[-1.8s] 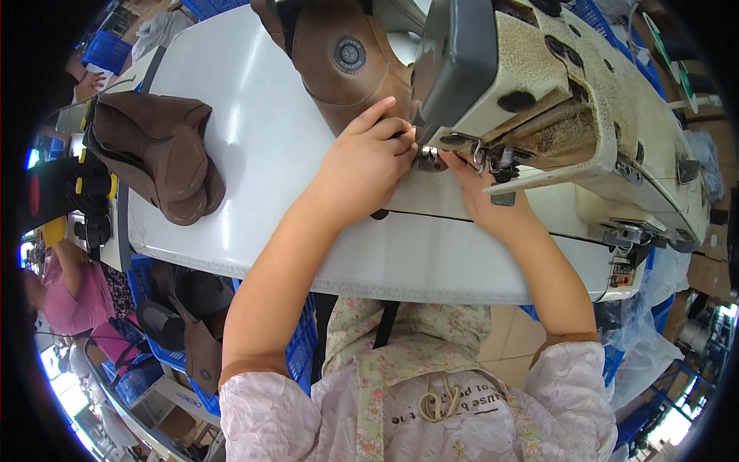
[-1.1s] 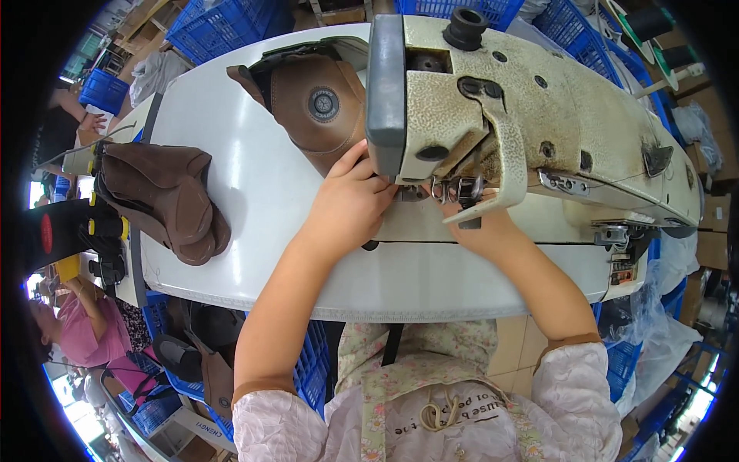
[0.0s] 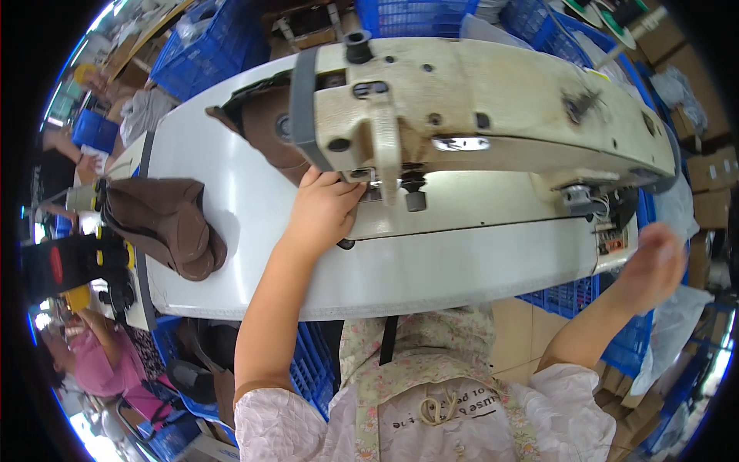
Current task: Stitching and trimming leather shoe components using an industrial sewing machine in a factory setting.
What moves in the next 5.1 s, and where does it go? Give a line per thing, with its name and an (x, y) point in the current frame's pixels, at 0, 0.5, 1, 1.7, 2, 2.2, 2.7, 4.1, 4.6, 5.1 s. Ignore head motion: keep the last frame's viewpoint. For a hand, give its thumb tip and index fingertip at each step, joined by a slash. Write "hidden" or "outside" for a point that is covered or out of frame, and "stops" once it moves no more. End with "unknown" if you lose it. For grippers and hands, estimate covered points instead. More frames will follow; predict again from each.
brown leather shoe upper with round badge: (273, 127) (258, 119) (239, 106) (275, 123) (288, 130) (308, 130) (286, 173) (240, 193) (241, 196) (221, 195)
orange thread snips: (611, 245) (611, 245) (611, 245) (598, 246) (592, 263) (522, 293) (360, 248) (341, 228) (335, 223) (371, 269)
left hand: (347, 208)/(362, 189) (343, 204)/(361, 187) (341, 206)/(361, 186) (328, 195)/(333, 187) (350, 190)/(353, 181) (361, 190)/(355, 176) (356, 207)/(350, 196) (298, 226)/(281, 190) (300, 229)/(283, 195) (275, 226)/(265, 184)
right hand: (642, 244)/(643, 222) (680, 170)/(667, 161) (674, 136)/(662, 133) (603, 259)/(603, 247) (599, 259)/(597, 249) (539, 268)/(527, 253) (334, 253)/(379, 180) (335, 203)/(323, 212) (329, 197)/(319, 203) (371, 246)/(348, 250)

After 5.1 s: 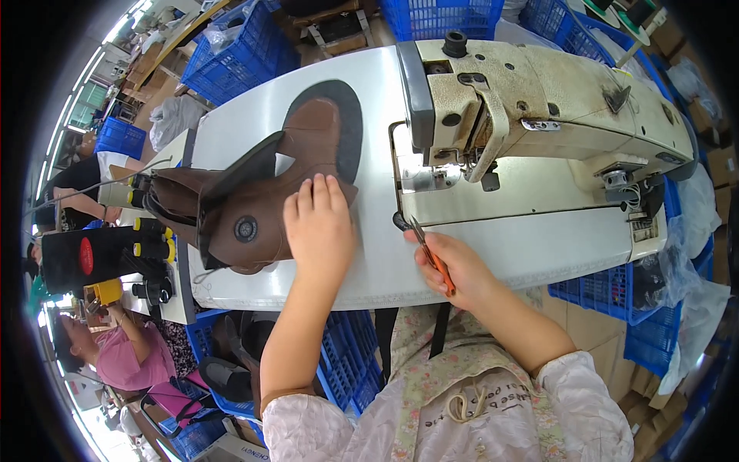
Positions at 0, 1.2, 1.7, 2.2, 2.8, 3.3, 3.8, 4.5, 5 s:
brown leather shoe upper with round badge: (281, 185) (223, 323) (231, 333) (235, 347) (238, 340) (235, 366) (237, 371) (247, 364) (250, 396)
orange thread snips: (432, 256) (393, 291) (387, 279) (387, 293) (390, 303) (392, 307) (396, 306) (400, 313) (403, 316)
left hand: (335, 217)/(327, 174) (161, 327)/(163, 304) (163, 338)/(164, 317) (164, 344)/(163, 319) (166, 344)/(166, 317) (166, 350)/(164, 325) (166, 351)/(164, 327) (169, 351)/(174, 321) (170, 354)/(174, 330)
right hand: (432, 233)/(408, 238) (399, 309)/(373, 274) (399, 291)/(374, 263) (404, 301)/(368, 280) (412, 303)/(376, 293) (414, 307)/(377, 298) (421, 307)/(381, 296) (428, 317)/(388, 301) (428, 316)/(398, 304)

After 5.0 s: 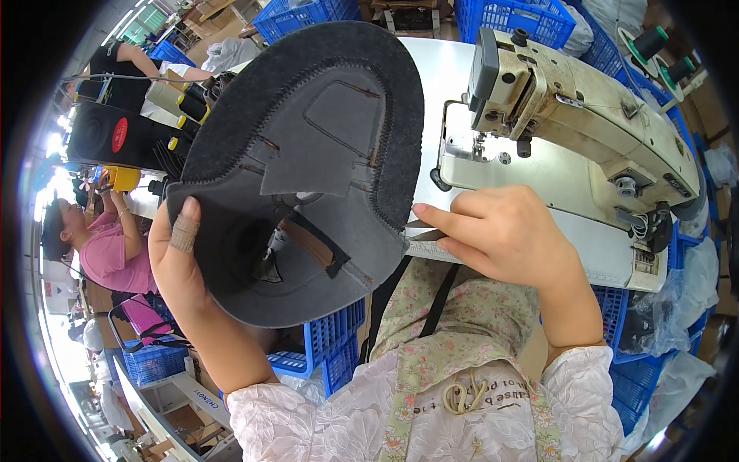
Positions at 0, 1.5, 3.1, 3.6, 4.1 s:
brown leather shoe upper with round badge: (303, 179) (254, 316) (254, 316) (254, 316) hidden
orange thread snips: (430, 231) (466, 274) (363, 123) (345, 115) (626, 262)
stack of brown leather shoe uppers: hidden (272, 128) (300, 126) (283, 111) (317, 115)
brown leather shoe upper with dark lining: hidden hidden (249, 84) (96, 128) hidden
left hand: (187, 200)/(202, 183) (254, 204)/(248, 197) (222, 85)/(219, 85) unknown
right hand: (450, 241)/(430, 214) (467, 290)/(448, 262) (348, 133)/(359, 132) (322, 125)/(329, 124) (620, 264)/(621, 248)

